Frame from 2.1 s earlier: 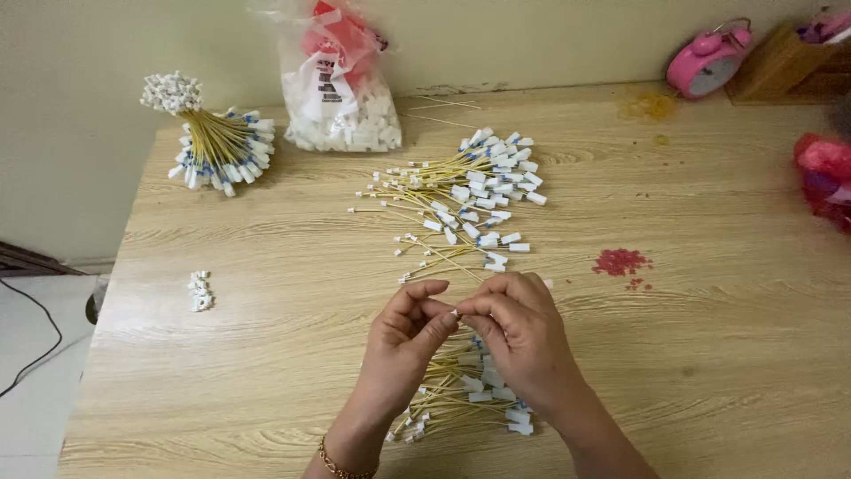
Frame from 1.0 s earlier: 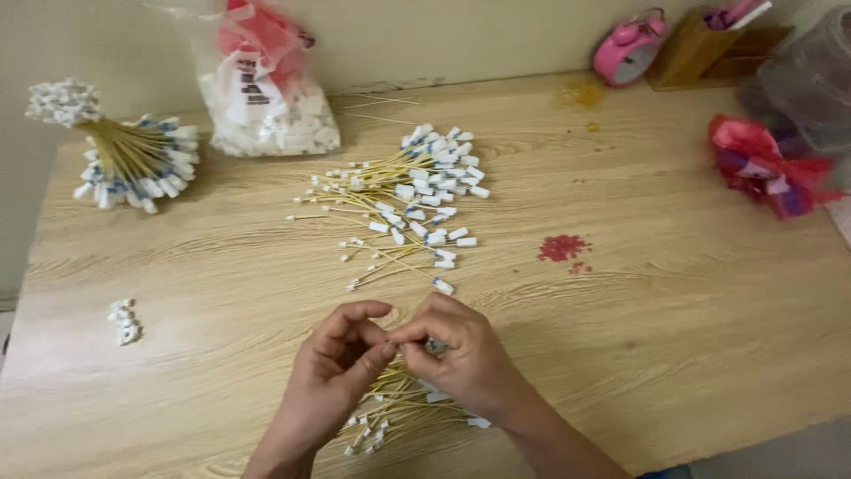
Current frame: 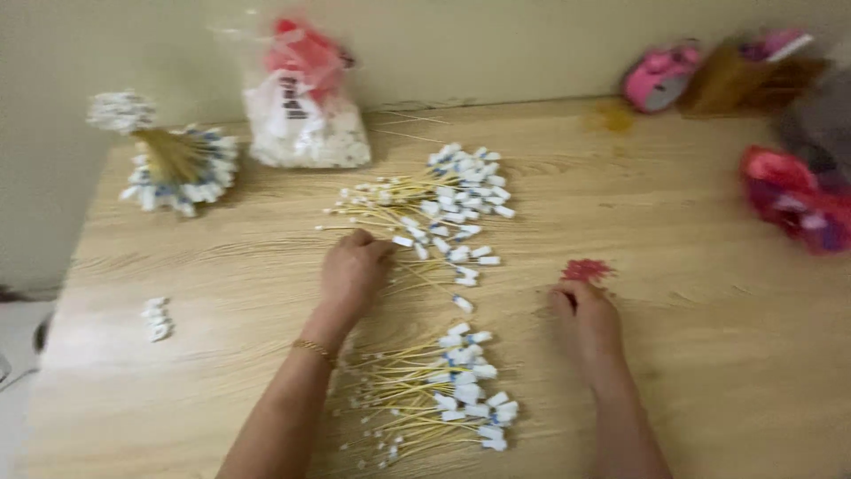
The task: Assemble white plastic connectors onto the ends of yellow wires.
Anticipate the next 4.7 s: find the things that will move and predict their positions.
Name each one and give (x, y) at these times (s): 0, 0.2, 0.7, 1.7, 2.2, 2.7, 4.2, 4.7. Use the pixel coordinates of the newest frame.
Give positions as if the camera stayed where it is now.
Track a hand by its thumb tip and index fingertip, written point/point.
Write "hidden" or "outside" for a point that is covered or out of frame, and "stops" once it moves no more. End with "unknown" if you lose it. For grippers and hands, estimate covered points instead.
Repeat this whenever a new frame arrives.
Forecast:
yellow wire with white connectors: (425, 281) (429, 277) (428, 286) (428, 326) (431, 332) (430, 340) hidden hidden
left hand: (390, 259)/(392, 248) (389, 258)/(389, 255) (382, 292)/(383, 285) (399, 322)/(396, 311) (402, 328)/(397, 317) (405, 334)/(400, 321) (383, 263)/(377, 259) (371, 295)/(375, 286)
right hand: (557, 297)/(562, 292) (549, 295)/(555, 290) (532, 297)/(534, 297) (417, 326)/(415, 313) (417, 333)/(417, 327) (422, 335)/(416, 332) (601, 293)/(605, 292) (569, 293)/(572, 290)

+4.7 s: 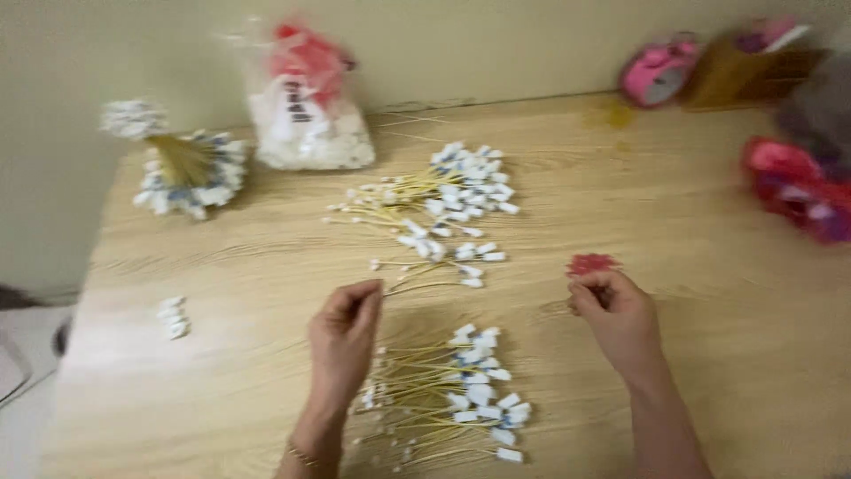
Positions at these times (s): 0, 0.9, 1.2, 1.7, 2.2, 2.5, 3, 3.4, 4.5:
yellow wire with white connectors: (423, 270) (436, 332) (439, 338) (437, 354) (418, 347) (431, 332) (431, 332) (431, 332) hidden
yellow wire with white connectors: hidden hidden hidden (427, 286) (427, 286) (427, 286) (428, 282) (428, 280) (437, 324)
left hand: (376, 296)/(380, 288) (409, 333)/(401, 307) (411, 339)/(407, 314) (406, 360)/(404, 324) (367, 351)/(370, 338) (377, 305)/(372, 292) (386, 298)/(379, 293) (383, 301)/(381, 297) (407, 318)/(401, 301)
right hand: (572, 291)/(574, 288) (422, 335)/(424, 326) (423, 343)/(428, 339) (424, 363)/(419, 360) (459, 323)/(459, 319) (610, 299)/(617, 296) (609, 294)/(618, 295) (555, 294)/(548, 287) (422, 326)/(420, 315)

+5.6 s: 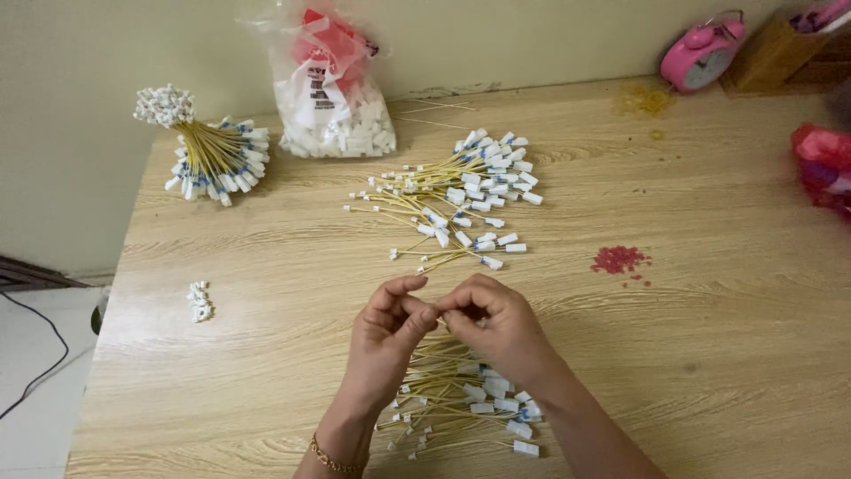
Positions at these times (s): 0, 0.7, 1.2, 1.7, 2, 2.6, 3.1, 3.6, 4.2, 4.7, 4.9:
yellow wire with white connectors: hidden (451, 247) (443, 235) (450, 260) (454, 269) (468, 285) (462, 310) (460, 314) (455, 322) stops
left hand: (430, 313)/(424, 283) (400, 253)/(400, 242) (402, 247)/(394, 242) (413, 294)/(413, 283) (417, 299)/(420, 288) (424, 304)/(421, 285) (429, 305)/(426, 289) (432, 310)/(427, 290) (434, 316)/(431, 292) (429, 324)/(423, 293) (414, 323)/(409, 297)
right hand: (447, 318)/(441, 313) (614, 282)/(615, 269) (642, 286)/(649, 281) (636, 280)/(642, 279) (554, 285)/(550, 280) (450, 307)/(448, 300) (456, 311)/(451, 302) (449, 312)/(447, 302) (446, 322)/(444, 313) (445, 324)/(439, 319) (427, 328)/(422, 320)

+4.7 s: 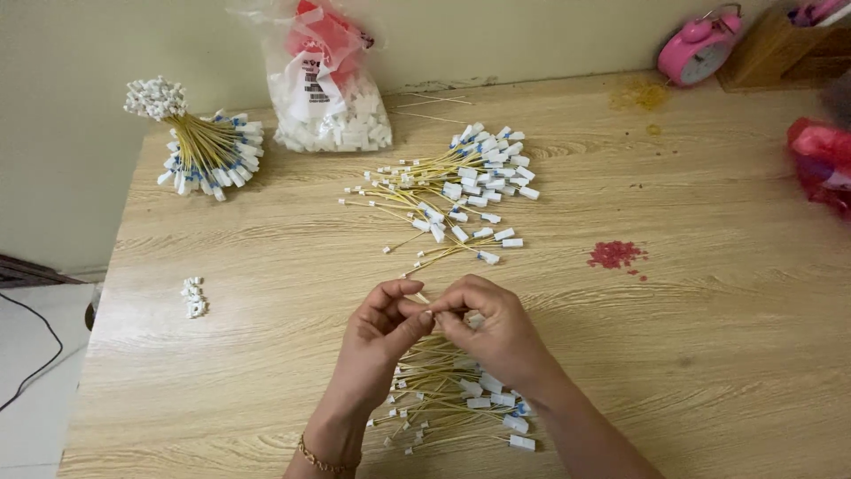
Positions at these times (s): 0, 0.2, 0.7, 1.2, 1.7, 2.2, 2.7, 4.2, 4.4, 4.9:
yellow wire with white connectors: (444, 254) (444, 254) (448, 253) (451, 244) (455, 252) (453, 258) (460, 277) (459, 314) (456, 315) (458, 323)
left hand: (424, 320)/(418, 289) (409, 319)/(404, 293) (410, 278)/(400, 268) (409, 266)/(404, 261) (410, 274)/(405, 265) (408, 277)/(406, 267) (414, 288)/(420, 284) (429, 309)/(428, 283) (426, 309)/(424, 282) (427, 321)/(426, 289)
right hand: (440, 320)/(434, 315) (422, 324)/(418, 317) (434, 331)/(439, 331) (638, 285)/(641, 275) (610, 282)/(605, 273) (572, 277)/(578, 272) (520, 283)/(524, 283) (441, 316)/(442, 308) (438, 314)/(438, 308) (442, 318)/(436, 314)

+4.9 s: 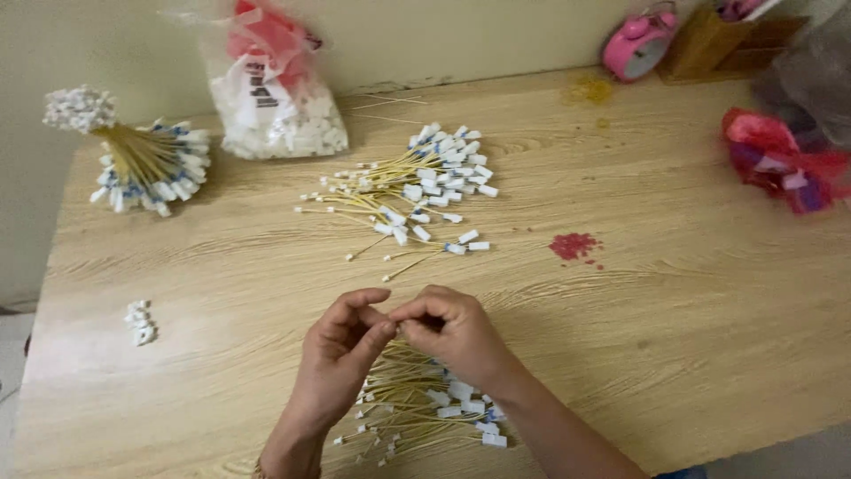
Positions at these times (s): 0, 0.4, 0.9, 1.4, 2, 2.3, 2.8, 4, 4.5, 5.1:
yellow wire with white connectors: (435, 250) (435, 250) (435, 250) (434, 248) (430, 287) (430, 309) (434, 316) (412, 318) hidden hidden
left hand: (391, 329)/(388, 297) (365, 324)/(365, 321) (392, 283)/(382, 275) (388, 256)/(384, 256) (388, 283)/(387, 277) (394, 311)/(390, 288) (400, 322)/(396, 295) (362, 325)/(358, 319) (398, 283)/(389, 279) (392, 274)/(389, 268)
right hand: (406, 325)/(399, 321) (520, 235)/(527, 230) (513, 237)/(520, 236) (489, 268)/(484, 261) (427, 298)/(424, 288) (408, 313)/(410, 304) (413, 325)/(418, 319) (542, 223)/(548, 216) (529, 228)/(540, 230) (538, 228)/(544, 228)

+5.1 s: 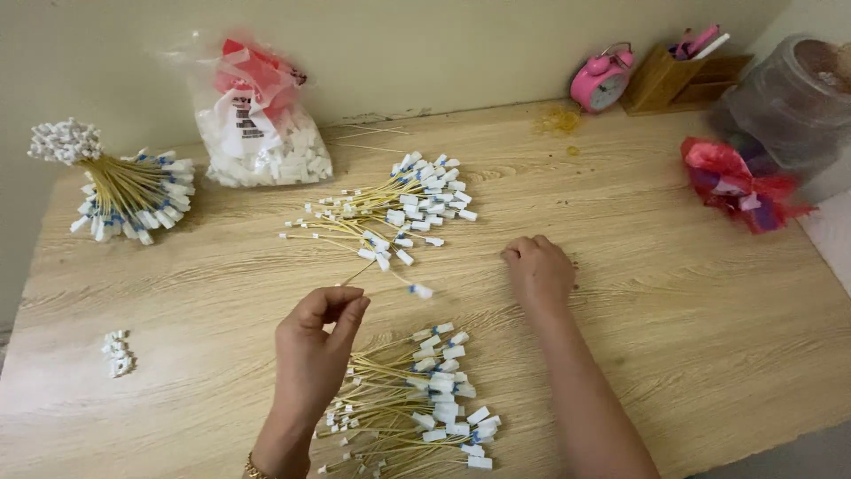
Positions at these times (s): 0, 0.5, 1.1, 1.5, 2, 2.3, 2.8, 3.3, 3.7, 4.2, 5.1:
yellow wire with white connectors: (391, 290) (392, 303) (399, 329) (399, 334) (395, 334) (393, 337) (398, 334) (409, 339) (409, 342) (406, 345) (399, 357)
left hand: (362, 304)/(359, 298) (347, 322)/(348, 309) (367, 330)/(370, 321) (366, 331)/(371, 321) (358, 329)/(356, 313) (358, 330)/(356, 315) (366, 338)/(361, 318) (373, 347)/(371, 320) (371, 345)/(370, 317) (369, 343)/(367, 314) (369, 365)/(364, 329)
right hand: (505, 252)/(510, 252) (480, 259)/(476, 262) (413, 309)/(399, 308) (406, 327)/(399, 323) (395, 338)/(384, 331) (389, 336)/(382, 328) (375, 343)/(374, 331) (387, 347)/(384, 334) (383, 351)/(383, 345) (387, 349)/(385, 345) (386, 364)/(378, 359)

